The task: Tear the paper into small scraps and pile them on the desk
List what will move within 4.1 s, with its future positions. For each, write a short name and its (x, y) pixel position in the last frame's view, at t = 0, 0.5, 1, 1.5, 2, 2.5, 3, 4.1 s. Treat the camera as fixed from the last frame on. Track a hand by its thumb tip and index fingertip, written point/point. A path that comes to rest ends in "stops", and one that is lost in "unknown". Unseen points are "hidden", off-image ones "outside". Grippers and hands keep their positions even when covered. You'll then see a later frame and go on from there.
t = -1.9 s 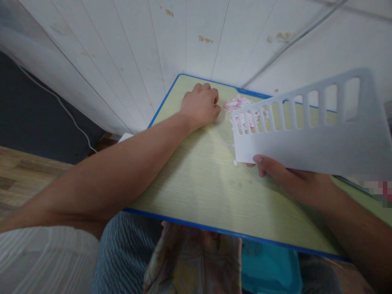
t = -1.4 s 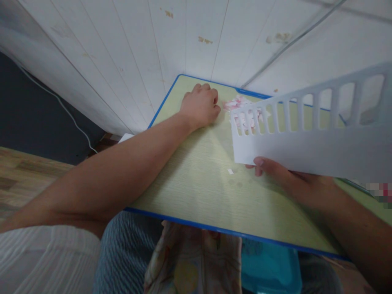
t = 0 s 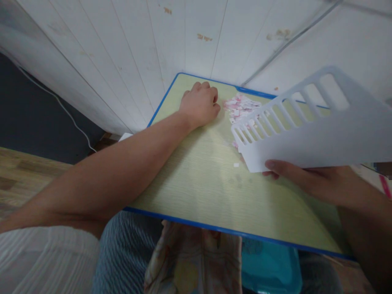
white slotted plastic scraper: (312, 131) (316, 130) (351, 170) (346, 162) (333, 139) (323, 139) (344, 137) hidden
small white paper scrap: (236, 165) (246, 169) (262, 193) (282, 220) stops
left hand: (213, 105)/(216, 105) (214, 105)/(217, 105) (212, 105)/(214, 105) (200, 122)/(199, 115) (201, 109)/(199, 97) (204, 93)/(212, 81) (208, 94)/(215, 85) (209, 95)/(217, 90)
right hand: (268, 165)/(268, 169) (266, 166)/(263, 164) (289, 183)/(291, 201) (293, 156)/(286, 162) (283, 146)/(280, 152) (274, 161)/(280, 177) (279, 161)/(284, 181) unknown

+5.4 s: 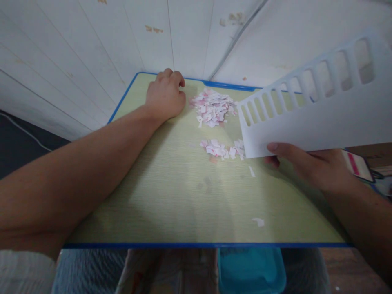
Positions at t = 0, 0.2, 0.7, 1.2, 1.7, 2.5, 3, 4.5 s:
white slotted plastic scraper: (318, 108) (315, 112) (321, 104) (313, 111) (303, 122) (318, 106) (323, 102) (295, 126)
right hand: (265, 146)/(279, 165) (260, 150)/(272, 166) (263, 139)/(281, 161) (262, 148)/(273, 163) (265, 158)/(276, 170) (268, 145)/(279, 159) (271, 141)/(282, 155) (265, 165)/(274, 173)

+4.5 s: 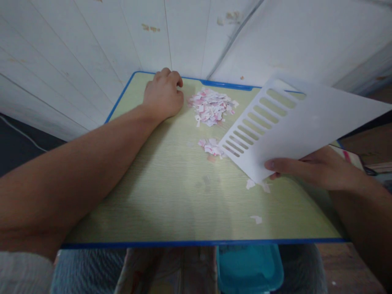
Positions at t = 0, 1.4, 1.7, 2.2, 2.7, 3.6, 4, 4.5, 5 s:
white slotted plastic scraper: (291, 125) (286, 135) (281, 143) (304, 113) (319, 108) (321, 97) (310, 113) (318, 93) (303, 104)
right hand: (262, 164)/(271, 171) (269, 175)/(266, 170) (267, 183)/(272, 183) (272, 157)/(285, 160) (285, 146)/(292, 136) (284, 133)/(297, 130) (279, 143)/(284, 127) (274, 136)/(283, 138) (257, 137)/(256, 144)

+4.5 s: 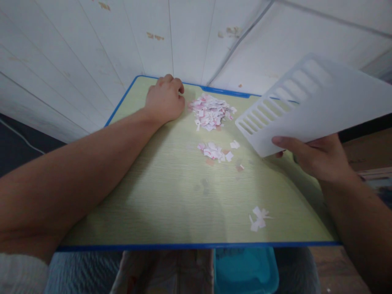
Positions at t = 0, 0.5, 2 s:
white slotted plastic scraper: (309, 104) (297, 113) (284, 132)
right hand: (270, 141)/(278, 144) (254, 143)/(253, 149) (261, 167)/(265, 161)

